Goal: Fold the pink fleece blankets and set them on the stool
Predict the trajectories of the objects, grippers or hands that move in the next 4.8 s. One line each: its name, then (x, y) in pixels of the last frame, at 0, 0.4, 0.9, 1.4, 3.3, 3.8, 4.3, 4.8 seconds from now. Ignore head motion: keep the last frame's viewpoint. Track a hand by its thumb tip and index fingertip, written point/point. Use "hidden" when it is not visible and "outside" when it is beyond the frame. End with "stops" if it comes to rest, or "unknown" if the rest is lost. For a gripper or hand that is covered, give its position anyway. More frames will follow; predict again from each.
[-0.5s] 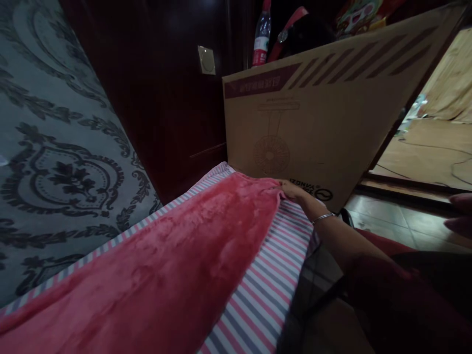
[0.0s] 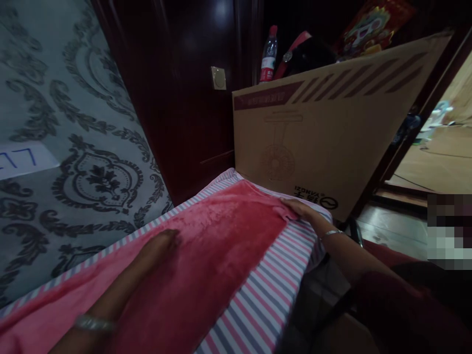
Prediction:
pink fleece blanket: (162, 280) (169, 275) (187, 254) (198, 253) (170, 254) (149, 284) (162, 276) (169, 263)
left hand: (177, 241)/(181, 235) (207, 209)/(206, 209) (228, 190)/(226, 191) (224, 191)/(220, 190) (205, 288)/(211, 291) (157, 261)/(155, 270) (145, 260)/(147, 263) (172, 301)/(182, 291)

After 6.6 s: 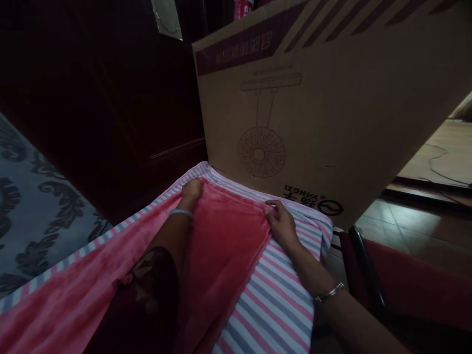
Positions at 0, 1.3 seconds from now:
pink fleece blanket: (140, 280) (99, 315)
left hand: (201, 184)/(199, 184) (240, 287)/(232, 281)

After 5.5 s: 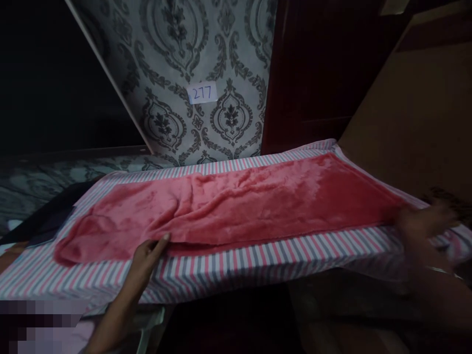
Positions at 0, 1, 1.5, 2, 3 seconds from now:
pink fleece blanket: (232, 208) (231, 209) (223, 209) (216, 208) (220, 216)
left hand: (173, 238)/(167, 253) (195, 182)/(197, 183) (198, 172)/(199, 176) (218, 177)/(217, 170) (94, 246)/(101, 239)
right hand: (397, 206)/(419, 197) (227, 229)/(222, 226) (228, 228)/(222, 222) (227, 228)/(223, 221) (227, 233)/(228, 226)

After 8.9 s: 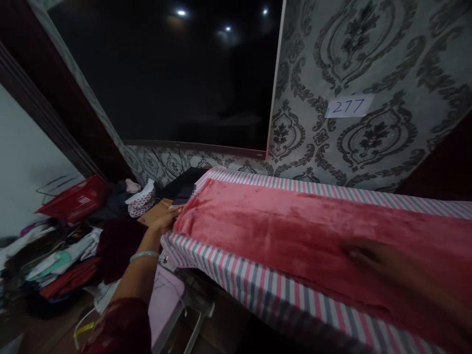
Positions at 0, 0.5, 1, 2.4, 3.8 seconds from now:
pink fleece blanket: (336, 241) (294, 237) (259, 228) (264, 230) (253, 222)
left hand: (189, 210)/(189, 209) (179, 220)/(182, 210) (177, 215)/(182, 214) (180, 218)/(178, 214) (175, 222)/(172, 219)
right hand: (348, 249)/(340, 248) (253, 193)/(249, 190) (241, 187)/(241, 188) (236, 185)/(240, 187) (217, 179)/(218, 181)

